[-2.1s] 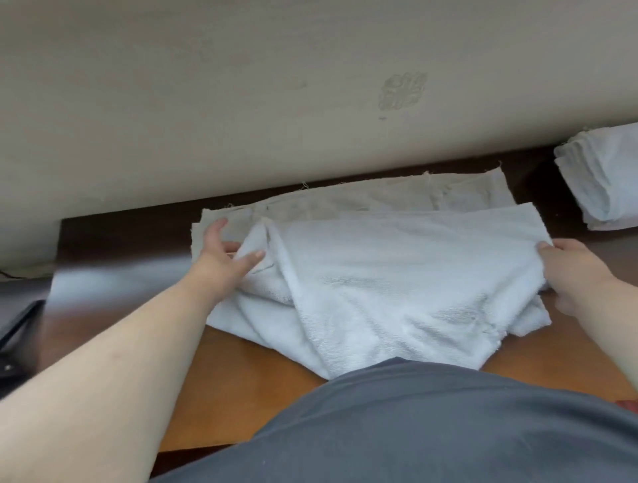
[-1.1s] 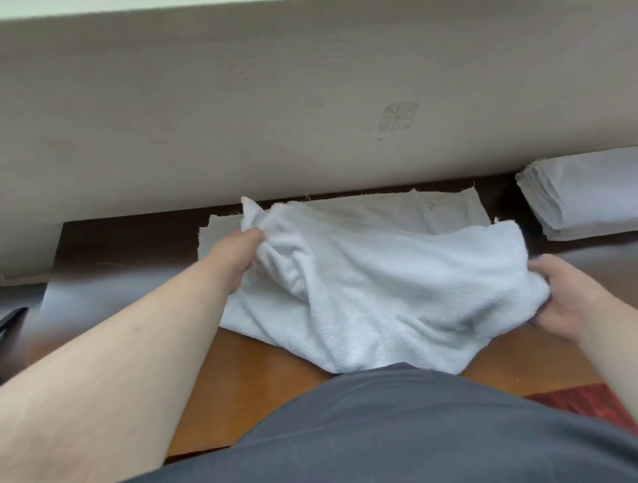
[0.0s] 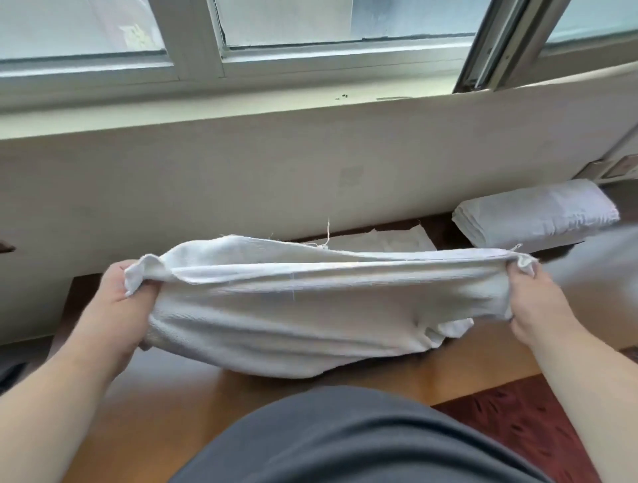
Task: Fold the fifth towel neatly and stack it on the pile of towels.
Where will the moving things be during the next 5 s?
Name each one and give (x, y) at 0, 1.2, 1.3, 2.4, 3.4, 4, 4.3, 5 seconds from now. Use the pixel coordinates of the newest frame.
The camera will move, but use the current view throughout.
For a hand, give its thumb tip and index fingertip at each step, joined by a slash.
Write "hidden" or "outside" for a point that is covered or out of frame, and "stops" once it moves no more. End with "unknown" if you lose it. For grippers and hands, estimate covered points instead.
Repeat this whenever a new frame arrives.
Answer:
white towel: (324, 304) (327, 301) (325, 298) (389, 315) (382, 305) (370, 267) (368, 284) (359, 295)
left hand: (161, 268)/(162, 288) (215, 257)/(196, 261) (220, 260)/(191, 260) (425, 251)/(451, 247) (427, 238)/(431, 237) (465, 332)/(459, 310) (462, 328)/(458, 311) (386, 388)/(380, 344)
right hand: (509, 256)/(505, 256) (410, 224)/(414, 228) (411, 225)/(416, 230) (460, 332)/(470, 332) (469, 337)/(469, 321) (492, 327)/(472, 321) (487, 321)/(488, 321) (465, 327)/(469, 320)

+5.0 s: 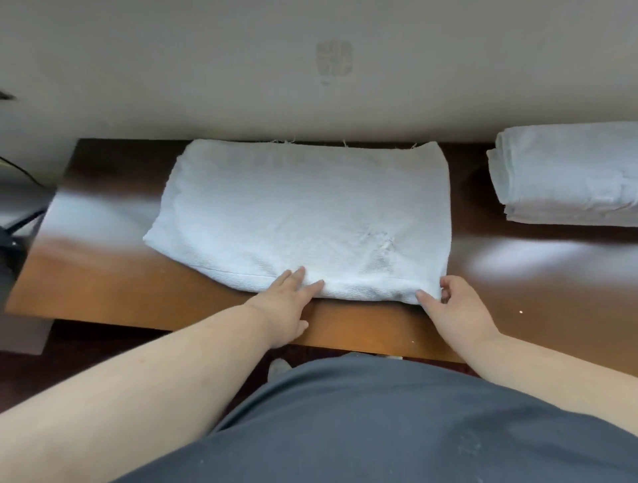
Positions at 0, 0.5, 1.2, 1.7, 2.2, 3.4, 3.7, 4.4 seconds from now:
white towel: (309, 219) (292, 221) (249, 210) (211, 242) (222, 227) (244, 200) (250, 217) (252, 234)
left hand: (302, 319)/(318, 276) (170, 272)/(144, 255) (148, 222)/(148, 228) (146, 221)/(145, 217) (156, 245)/(144, 246) (140, 255)/(141, 266) (142, 240)/(156, 240) (152, 192)/(164, 203)
right hand: (422, 289)/(434, 283) (287, 311)/(291, 273) (203, 275)/(229, 251) (179, 209)/(184, 204) (179, 171)/(206, 143) (156, 248)/(175, 217) (146, 285)/(161, 231) (132, 269)/(146, 285)

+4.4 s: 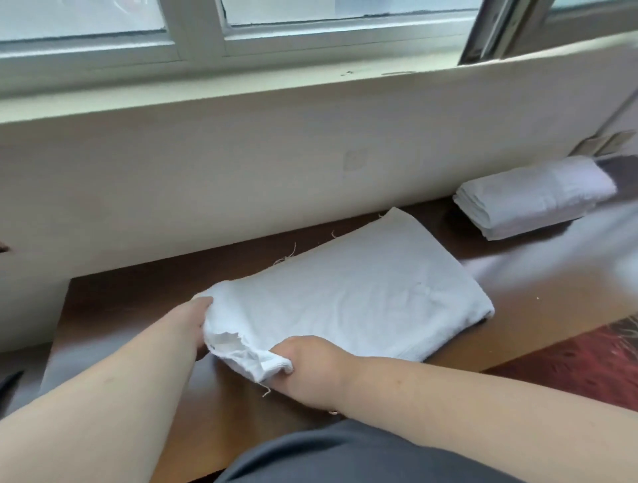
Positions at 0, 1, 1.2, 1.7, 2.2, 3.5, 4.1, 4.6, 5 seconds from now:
white towel: (349, 299) (426, 291) (416, 288) (402, 283) (368, 296) (383, 303) (388, 281) (382, 273) (380, 274)
left hand: (217, 299)/(223, 308) (430, 219)/(422, 218) (414, 247)/(406, 233) (329, 251)/(321, 255) (303, 340)/(299, 341) (317, 291)/(313, 296) (343, 256)/(322, 251) (317, 249)/(311, 253) (311, 250)/(294, 256)
right hand: (268, 367)/(289, 379) (496, 297)/(489, 299) (496, 306)/(494, 315) (429, 326)/(426, 333) (424, 331)/(433, 345) (482, 376)/(451, 354) (466, 268)/(466, 271) (451, 260)/(447, 270) (457, 250)/(448, 256)

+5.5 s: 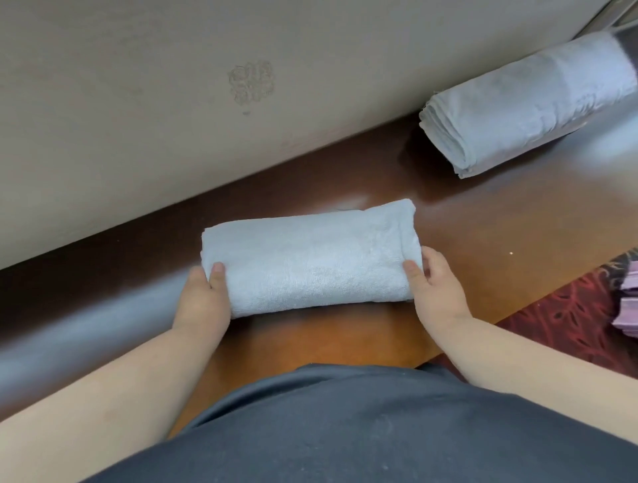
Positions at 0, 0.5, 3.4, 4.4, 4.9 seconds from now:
white towel: (312, 259) (309, 262) (621, 250) (603, 34) (599, 49)
left hand: (213, 263)/(210, 283) (214, 265)/(201, 278) (540, 232)/(496, 238) (543, 29)/(501, 57) (524, 66)/(499, 16)
right hand: (408, 259)/(408, 251) (415, 287)/(419, 301) outside outside outside

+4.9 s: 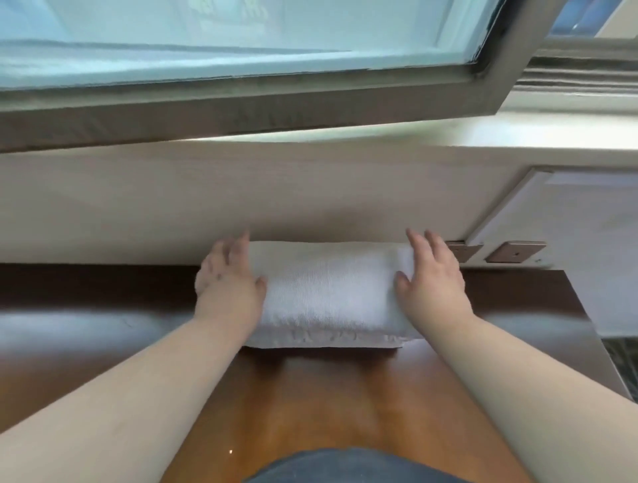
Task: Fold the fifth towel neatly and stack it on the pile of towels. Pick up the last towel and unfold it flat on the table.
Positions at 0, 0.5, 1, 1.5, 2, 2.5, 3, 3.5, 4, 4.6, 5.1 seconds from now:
white towel: (329, 287) (328, 291) (250, 297) stops
left hand: (266, 274)/(239, 230) (311, 302)/(314, 269) outside unknown
right hand: (397, 272)/(411, 233) (340, 293)/(352, 255) outside unknown

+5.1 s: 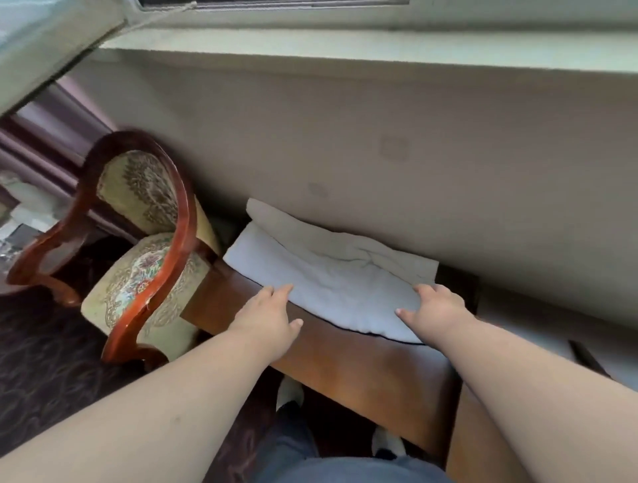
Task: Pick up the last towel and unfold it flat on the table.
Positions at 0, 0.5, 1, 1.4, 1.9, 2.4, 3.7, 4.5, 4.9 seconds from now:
white towel: (334, 279) (334, 279) (328, 279) (316, 256) (322, 256) outside hidden hidden hidden
left hand: (301, 315)/(288, 279) (289, 249)/(290, 232) (287, 228)/(291, 221) (264, 220)/(259, 212) (245, 198)/(241, 195) (446, 408)/(428, 391) unknown
right hand: (396, 305)/(417, 285) (375, 267)/(394, 252) (385, 264)/(392, 259) (396, 253)/(395, 255) (464, 309)/(456, 312) unknown

